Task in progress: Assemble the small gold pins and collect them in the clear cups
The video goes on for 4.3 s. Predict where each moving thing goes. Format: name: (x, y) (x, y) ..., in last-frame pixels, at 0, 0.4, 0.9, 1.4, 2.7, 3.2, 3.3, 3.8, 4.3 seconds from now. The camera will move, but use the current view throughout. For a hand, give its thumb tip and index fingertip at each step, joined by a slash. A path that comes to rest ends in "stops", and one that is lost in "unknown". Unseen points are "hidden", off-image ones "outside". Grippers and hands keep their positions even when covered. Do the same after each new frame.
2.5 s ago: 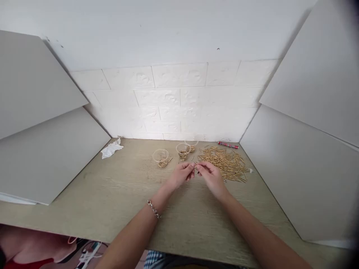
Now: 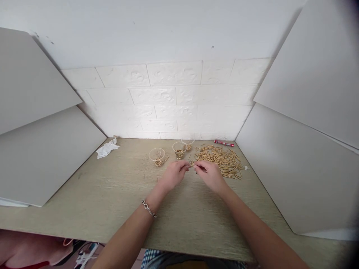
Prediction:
left hand: (187, 167)/(190, 171) (188, 166)/(191, 172) (189, 166)/(191, 171) (188, 166)/(191, 171) (177, 154)/(181, 162) (176, 154)/(177, 150) (181, 158)/(184, 155) (190, 166)/(191, 168) (182, 156)/(184, 157)
right hand: (195, 167)/(191, 169) (193, 166)/(190, 166) (194, 165)/(190, 165) (193, 165)/(189, 166) (192, 169)/(192, 173) (193, 166)/(195, 171) (194, 162)/(198, 169) (204, 157)/(198, 167) (196, 165)/(199, 174)

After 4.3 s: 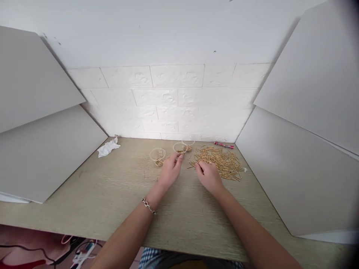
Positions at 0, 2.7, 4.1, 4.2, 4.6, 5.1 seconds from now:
left hand: (182, 156)/(184, 157) (159, 152)/(160, 156) (169, 146)/(169, 155) (172, 148)/(172, 154) (187, 158)/(186, 159) (187, 159)/(187, 162)
right hand: (196, 166)/(199, 174) (176, 143)/(172, 139) (180, 145)/(179, 147) (181, 147)/(180, 150) (188, 160)/(186, 159) (189, 161)/(188, 160)

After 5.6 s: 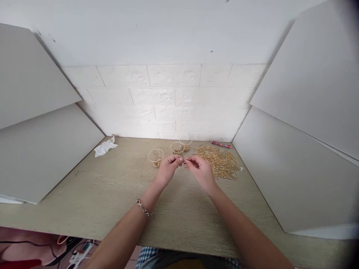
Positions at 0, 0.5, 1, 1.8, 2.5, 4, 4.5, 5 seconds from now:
left hand: (184, 158)/(184, 163) (183, 160)/(184, 163) (182, 160)/(184, 163) (185, 161)/(185, 165) (185, 159)/(186, 158) (178, 166)/(187, 161) (178, 165)/(187, 161) (188, 167)/(189, 167)
right hand: (186, 162)/(185, 161) (188, 162)/(184, 163) (188, 163)/(185, 163) (188, 163)/(185, 164) (187, 161)/(184, 160) (189, 168)/(186, 170) (190, 168)/(187, 171) (190, 159)/(192, 167)

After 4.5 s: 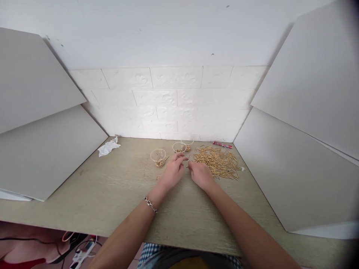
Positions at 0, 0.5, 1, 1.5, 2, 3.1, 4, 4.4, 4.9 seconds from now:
left hand: (180, 165)/(189, 161) (190, 166)/(191, 167) (189, 164)/(191, 165) (184, 162)/(189, 160) (181, 162)/(188, 157) (188, 161)/(189, 161) (180, 154)/(185, 155) (180, 154)/(185, 156) (182, 161)/(187, 159)
right hand: (192, 168)/(188, 170) (192, 159)/(194, 167) (191, 160)/(192, 167) (193, 166)/(191, 169) (192, 166)/(190, 170) (192, 160)/(189, 163) (194, 157)/(195, 165) (189, 169)/(189, 172) (190, 171)/(189, 173)

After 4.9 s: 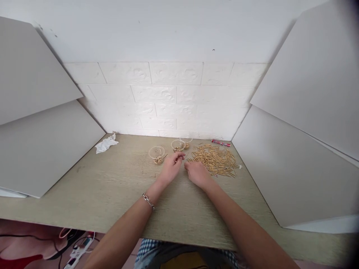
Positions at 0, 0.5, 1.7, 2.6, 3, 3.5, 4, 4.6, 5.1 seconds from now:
small gold pin: hidden hidden (179, 158) (188, 161) (189, 160) (188, 162) (188, 161) (187, 163) (186, 164)
left hand: (180, 158)/(185, 156) (186, 164)/(190, 159) (177, 157)/(178, 158) (187, 160)/(186, 159) (187, 159)/(187, 160) (190, 161)/(190, 164) (190, 162)/(190, 165) (188, 162)/(189, 164) (187, 163)/(187, 164)
right hand: (189, 168)/(187, 171) (187, 161)/(187, 167) (186, 139)/(184, 138) (192, 159)/(188, 159) (192, 159)/(191, 151) (191, 163)/(186, 156) (191, 162)/(186, 161) (189, 164)/(184, 160) (189, 166)/(183, 161)

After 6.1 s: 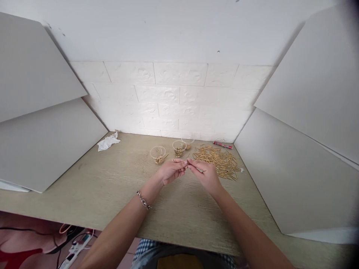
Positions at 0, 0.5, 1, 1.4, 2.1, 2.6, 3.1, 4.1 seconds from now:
right hand: (190, 166)/(184, 161) (189, 167)/(184, 162) (190, 165)/(186, 163) (194, 163)/(191, 163) (195, 163)/(191, 162) (194, 163)/(191, 163) stops

